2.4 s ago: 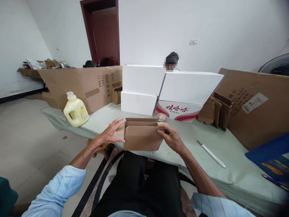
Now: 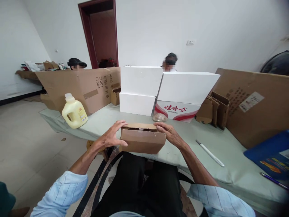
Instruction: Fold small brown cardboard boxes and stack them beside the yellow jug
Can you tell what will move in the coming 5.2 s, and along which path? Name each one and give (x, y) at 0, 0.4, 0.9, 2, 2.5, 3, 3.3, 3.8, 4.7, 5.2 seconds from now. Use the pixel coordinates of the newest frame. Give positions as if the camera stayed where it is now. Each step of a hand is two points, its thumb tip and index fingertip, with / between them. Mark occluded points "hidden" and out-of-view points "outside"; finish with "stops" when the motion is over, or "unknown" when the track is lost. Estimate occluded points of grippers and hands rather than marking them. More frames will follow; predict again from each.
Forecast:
small strip of clear tape: (141, 130) (141, 130) (141, 132) (142, 134) (164, 126) (166, 126) (164, 120) (162, 117) hidden hidden
left hand: (127, 144)/(129, 125) (127, 142)/(130, 127) (128, 140)/(130, 128) (132, 144)/(132, 130) (127, 150)/(133, 134) (123, 148)/(132, 136) (123, 145)/(132, 133) stops
right hand: (156, 126)/(153, 126) (148, 135)/(147, 130) (141, 131)/(140, 133) (143, 133)/(142, 136) (167, 122)/(166, 125) (168, 121)/(168, 126) (166, 117)/(166, 121) (163, 115)/(163, 117) stops

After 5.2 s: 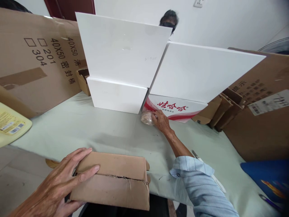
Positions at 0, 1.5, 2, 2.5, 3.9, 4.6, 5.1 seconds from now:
small brown cardboard box: (111, 180) (116, 166) (125, 168) (125, 165) (119, 182) (113, 177) (113, 177)
small strip of clear tape: hidden hidden hidden (128, 169) (153, 132) (158, 117) hidden
left hand: (80, 184)/(97, 167) (80, 192)/(95, 170) (120, 192)/(125, 153) (123, 165)/(124, 159) (123, 216)/(142, 178) (149, 141)/(156, 130) (148, 127)/(152, 121)
right hand: (152, 115)/(150, 114) (165, 115)/(157, 111) (154, 156)/(147, 144) (131, 169)/(129, 156) (163, 132)/(161, 135) (161, 117)/(159, 120) (155, 116)/(154, 119)

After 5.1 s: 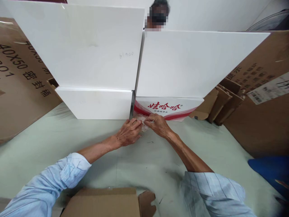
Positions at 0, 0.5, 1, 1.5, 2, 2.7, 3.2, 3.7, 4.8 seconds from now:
small brown cardboard box: (106, 203) (106, 203) (106, 203) (106, 203) (106, 203) (106, 203) (106, 203) (104, 209) (120, 173)
left hand: (140, 134)/(143, 126) (139, 134)/(142, 129) (135, 133)/(144, 127) (136, 138)/(142, 128) (140, 131)/(142, 129) (138, 137)/(143, 129) (135, 150)/(142, 136) (132, 149)/(135, 138) outside/(99, 190)
right hand: (145, 121)/(145, 125) (146, 121)/(147, 121) (146, 119)/(148, 121) (147, 119)/(145, 121) (156, 157)/(150, 141) (144, 126)/(140, 127) (150, 156)/(147, 138) outside outside/(128, 210)

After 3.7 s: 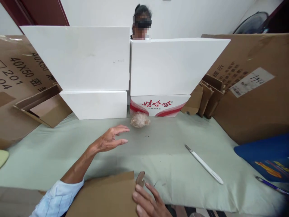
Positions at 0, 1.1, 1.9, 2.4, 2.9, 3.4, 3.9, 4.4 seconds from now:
small brown cardboard box: (107, 196) (120, 162) (120, 159) (127, 150) (125, 146) (124, 153) (127, 153) (123, 151)
left hand: (129, 139)/(132, 132) (82, 207)/(102, 168) (76, 210)/(90, 174) (90, 193)/(99, 159) (81, 183)/(77, 175) (76, 205)/(80, 189) (90, 180)/(85, 175) (98, 172)/(93, 139)
right hand: (141, 213)/(131, 209) (139, 210)/(126, 184) (144, 196)/(144, 185) (142, 193)/(147, 181) (157, 199)/(155, 171) (149, 204)/(163, 174) (153, 208)/(177, 146) (167, 207)/(153, 176)

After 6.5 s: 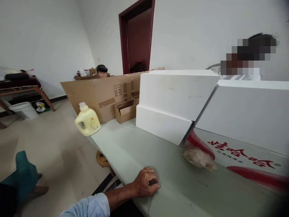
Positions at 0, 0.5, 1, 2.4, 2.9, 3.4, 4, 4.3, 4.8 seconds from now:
small brown cardboard box: (126, 111) (129, 110) (122, 126) (146, 201) (138, 165) (157, 177) (158, 178) (157, 179) (155, 178)
white utility knife: outside outside outside outside outside outside (178, 184) (174, 180) (164, 176)
left hand: (161, 188)/(159, 186) (127, 116)/(125, 107) (113, 132)/(112, 133) (114, 214)/(128, 194) (123, 180)/(130, 152) (127, 193)/(135, 158) (127, 199)/(130, 174) (126, 200)/(129, 177) (126, 195)/(128, 174)

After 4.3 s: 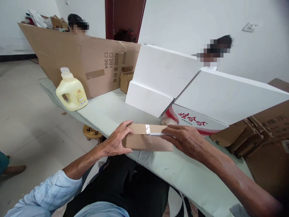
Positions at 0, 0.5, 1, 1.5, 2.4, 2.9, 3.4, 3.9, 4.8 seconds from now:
white utility knife: (163, 134) (160, 133) (189, 146) (202, 172) stops
left hand: (131, 150)/(133, 136) (130, 148)/(132, 135) (129, 146)/(133, 133) (122, 138)/(132, 128) (145, 126)/(146, 129) (149, 143)/(146, 148) (148, 124)/(144, 123) (150, 129)/(146, 127) (150, 136)/(149, 135)
right hand: (163, 135)/(162, 138) (156, 130)/(164, 136) (186, 148)/(186, 150) (167, 144)/(169, 136) (151, 137)/(153, 129) (150, 138)/(154, 128) (151, 143)/(154, 134) (152, 147)/(156, 137) (150, 150)/(158, 139)

